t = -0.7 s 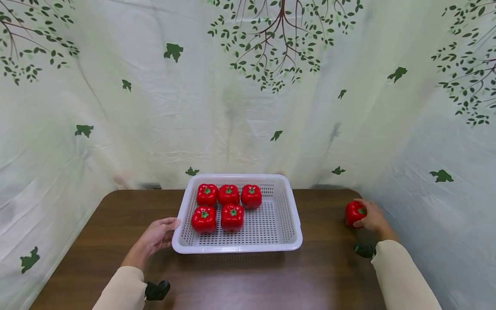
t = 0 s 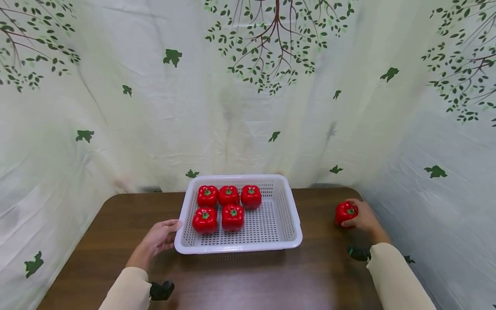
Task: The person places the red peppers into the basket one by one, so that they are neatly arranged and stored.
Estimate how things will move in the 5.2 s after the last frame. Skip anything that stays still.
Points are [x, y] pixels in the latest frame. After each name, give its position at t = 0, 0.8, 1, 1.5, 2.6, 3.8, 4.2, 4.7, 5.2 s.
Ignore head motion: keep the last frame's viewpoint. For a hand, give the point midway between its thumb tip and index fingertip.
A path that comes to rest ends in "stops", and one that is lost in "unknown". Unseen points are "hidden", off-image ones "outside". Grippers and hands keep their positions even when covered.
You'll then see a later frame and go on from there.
red bell pepper: [346, 214] [329, 213] [327, 213] [321, 213] [310, 209] [273, 204] [266, 207] [259, 214] [255, 216]
right hand: [338, 213] [320, 212] [317, 212] [311, 211] [302, 204] [264, 202] [257, 206] [250, 212] [247, 216]

